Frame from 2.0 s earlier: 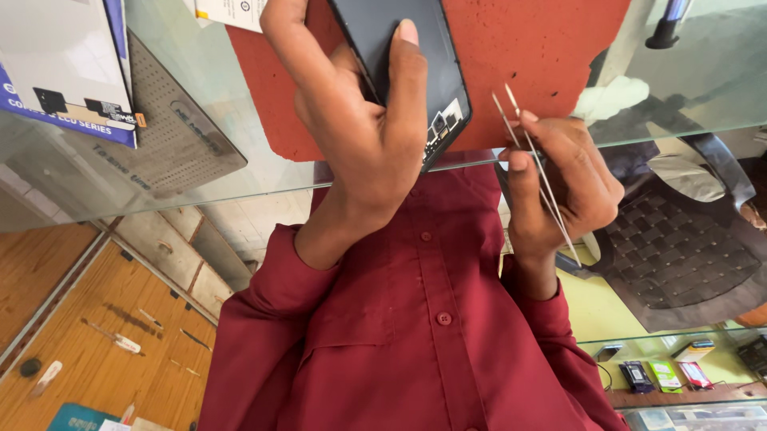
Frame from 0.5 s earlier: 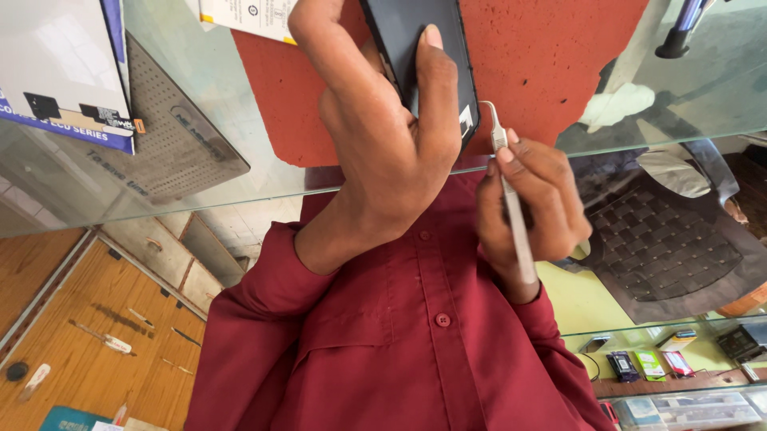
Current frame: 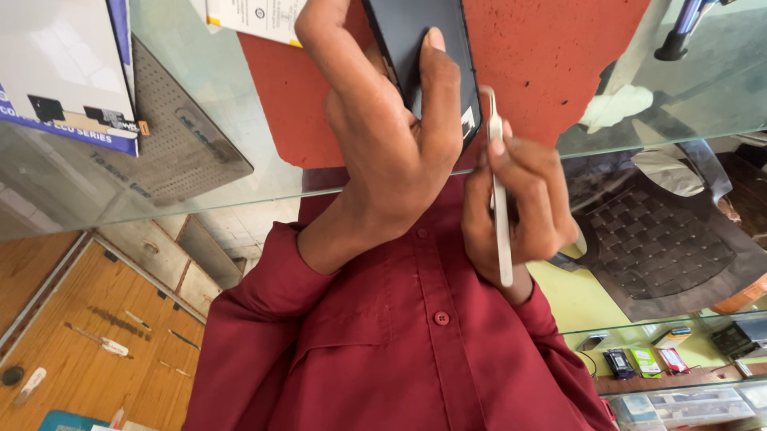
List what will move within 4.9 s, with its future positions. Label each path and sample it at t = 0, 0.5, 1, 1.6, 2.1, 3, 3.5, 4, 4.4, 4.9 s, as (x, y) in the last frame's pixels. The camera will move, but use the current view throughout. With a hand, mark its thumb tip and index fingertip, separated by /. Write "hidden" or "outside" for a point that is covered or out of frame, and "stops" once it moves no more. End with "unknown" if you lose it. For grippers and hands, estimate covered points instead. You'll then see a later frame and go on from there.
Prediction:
black phone frame: (429, 50) (419, 44) (417, 43) (418, 45) (418, 42) (417, 38) (413, 36) (432, 39) (439, 52) (423, 61)
curved metal tweezers: (500, 186) (489, 190) (514, 193) (524, 182) (491, 188) (516, 173) (527, 189) (541, 174) (554, 159) (572, 151)
left hand: (428, 34)/outside (424, 34)/outside (424, 33)/outside (427, 30)/outside (422, 31)/outside (423, 34)/outside (420, 38)/outside (438, 79)/outside (449, 95)/(387, 29) (438, 101)/(365, 34)
right hand: (492, 142)/(498, 147) (487, 151)/(488, 147) (497, 161)/(509, 146) (511, 159)/(529, 162) (493, 157)/(494, 171) (509, 150)/(519, 167) (513, 150)/(523, 167) (592, 129)/(568, 140) (489, 115)/(504, 121) (533, 95)/(518, 110)

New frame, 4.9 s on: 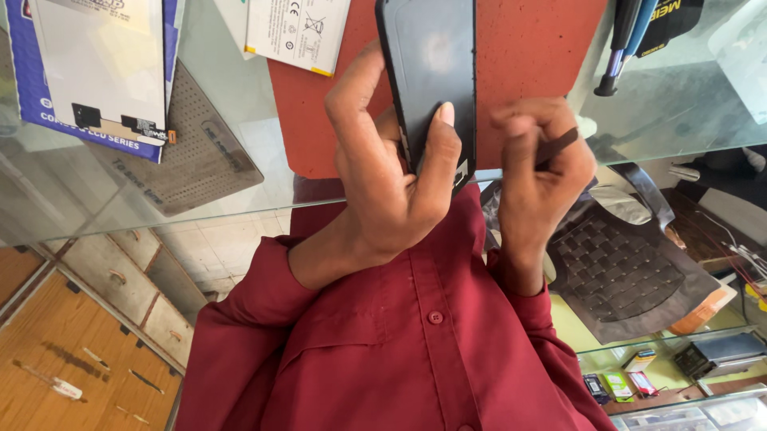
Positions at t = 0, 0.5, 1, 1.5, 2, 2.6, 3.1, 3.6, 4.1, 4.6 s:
black phone frame: (433, 81) (455, 99) (432, 95) (415, 80) (413, 77) (401, 65) (410, 66) (449, 39) (436, 51) (423, 61)
curved metal tweezers: (551, 147) (582, 178) (616, 211) (546, 199) (476, 195) (543, 83) (537, 66) stops
blue-handled double-ended brush: (644, 19) (644, 19) (644, 19) (644, 19) (644, 19) (644, 19) (643, 12) (582, 118) (582, 150) (563, 167)
left hand: (443, 114)/(389, 59) (460, 137)/(410, 93) (436, 117)/(384, 61) (417, 67)/(363, 26) (413, 71)/(360, 27) (407, 71)/(355, 20) (416, 70)/(364, 18) (460, 53)/outside (438, 58)/(386, 3) (429, 77)/(380, 9)
right hand: (514, 115)/(502, 128) (496, 136)/(496, 141) (636, 182)/(590, 180) (518, 165)/(527, 139) (458, 163)/(462, 163) (515, 89)/(506, 62) (645, 42)/(659, 22) (575, 118)/(590, 109) (533, 140)/(571, 123) (502, 150)/(526, 147)

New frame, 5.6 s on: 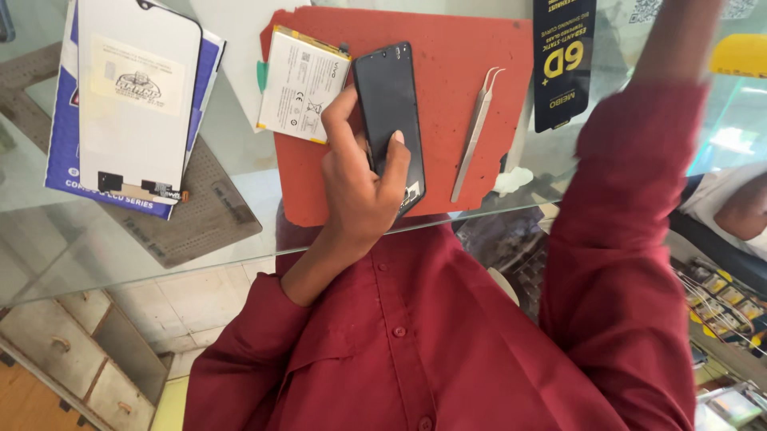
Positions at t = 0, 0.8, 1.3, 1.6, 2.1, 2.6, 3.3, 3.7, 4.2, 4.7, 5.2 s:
blue-handled double-ended brush: hidden (560, 145) (501, 206) (496, 184) (501, 188) (488, 201) (495, 160) (490, 147) (491, 95) (419, 115) (377, 99)
right hand: outside (541, 150)/(542, 153) (482, 197)/(501, 199) (477, 176)/(492, 179) (476, 172)/(487, 170) (475, 173)/(482, 171) (486, 129)/(522, 113) (471, 111)/(515, 84) (480, 105)/(494, 105) (464, 105)/(461, 110) (479, 148)/(486, 148)

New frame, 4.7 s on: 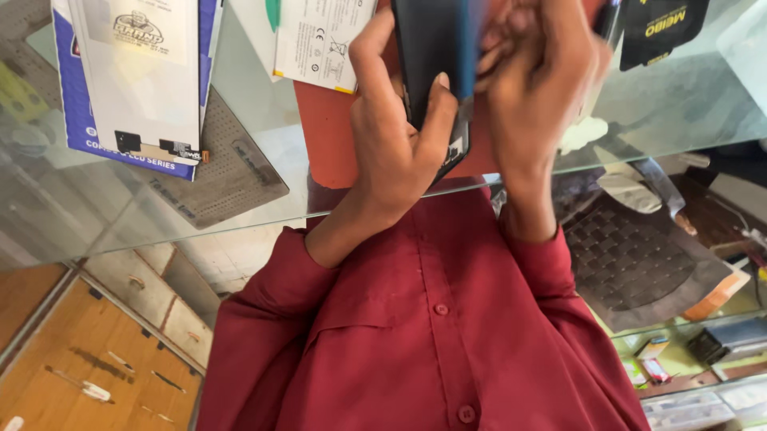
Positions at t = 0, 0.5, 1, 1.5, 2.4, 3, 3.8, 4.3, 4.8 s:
curved metal tweezers: (545, 52) (545, 52) (529, 108) (528, 159) (496, 134) (493, 146) (496, 147) (497, 148) (496, 156)
blue-handled double-ended brush: (472, 42) (419, 21) (419, 27) (417, 39) (425, 42) (424, 46) (420, 50) (417, 52) (413, 56)
left hand: (441, 77)/(392, 16) (442, 76)/(392, 15) (434, 67)/(399, 24) (443, 72)/(407, 31) (445, 73)/(410, 33) (443, 73)/(413, 33) stops
right hand: (535, 23)/(530, 31) (550, 83)/(559, 83) (524, 117)/(535, 90) (515, 137)/(514, 124) (506, 143)/(508, 102) (498, 165)/(504, 125) (500, 159)/(505, 124) (503, 159)/(503, 124) (502, 178)/(506, 142)

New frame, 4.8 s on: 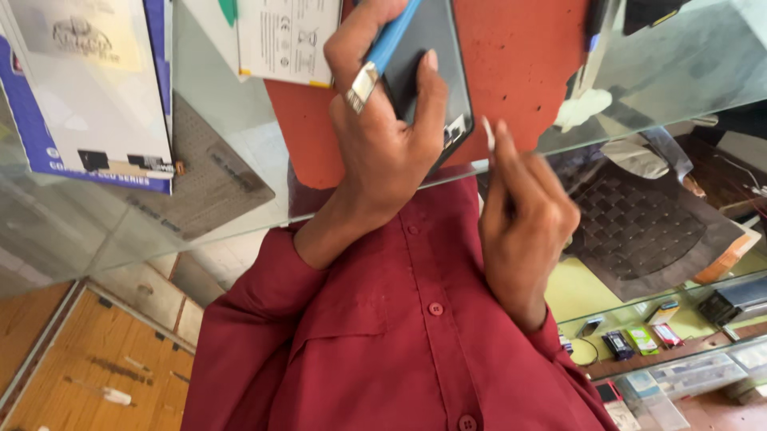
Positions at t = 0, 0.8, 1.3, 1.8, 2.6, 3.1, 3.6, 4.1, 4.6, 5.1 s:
black phone frame: (424, 62) (421, 62) (424, 62) (422, 52) (419, 16) (427, 3) stops
curved metal tweezers: (491, 141) (477, 35) (482, 44) (507, 35) (563, 56) (514, 91) stops
blue-handled double-ended brush: (394, 36) (392, 25) (397, 15) (429, 36) outside stops
left hand: (427, 58)/(392, 14) (427, 54)/(377, 10) (432, 51)/(377, 10) (433, 56)/(409, 11) (433, 65)/(336, 8) (438, 62)/outside (436, 60)/outside (436, 60)/outside (436, 66)/outside (437, 61)/outside
right hand: (500, 162)/(502, 124) (492, 57)/(487, 14) (494, 62)/(493, 24) (463, 19)/outside (542, 69)/(575, 17) (515, 104)/(527, 66) (510, 109)/(521, 77) (505, 109)/(518, 71) (504, 106)/(520, 74) (507, 99)/(522, 74)

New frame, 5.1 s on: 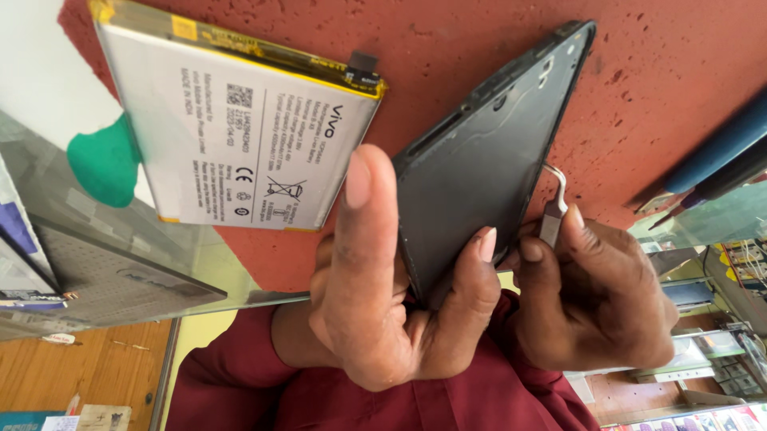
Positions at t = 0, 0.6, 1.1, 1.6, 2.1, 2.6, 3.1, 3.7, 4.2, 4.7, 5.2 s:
black phone frame: (482, 165) (475, 168) (475, 166) (483, 170) (481, 175) (448, 190) (467, 285) (454, 296) (408, 255) (402, 278) (400, 277)
curved metal tweezers: (551, 225) (539, 242) (565, 234) (556, 206) (571, 147) (548, 119) (735, 223) (619, 230) (593, 253) (620, 333) (568, 285)
left hand: (472, 223)/(349, 144) (470, 224)/(347, 152) (466, 230)/(347, 165) (469, 225)/(360, 174) (473, 218)/(369, 150) (442, 212)/(331, 84) (456, 279)/(465, 157) outside/(503, 318) (483, 240)/(466, 209) (475, 248)/(454, 207) (474, 245)/(450, 201)
right hand: (544, 221)/(576, 213) (532, 236)/(563, 232) (550, 232)/(593, 222) (545, 203)/(581, 201) (552, 169)/(588, 161) (533, 151)/(559, 137) (659, 233)/outside (606, 206)/(587, 195) (573, 280)/(634, 237) (578, 318)/(587, 290) (551, 246)/(587, 254)

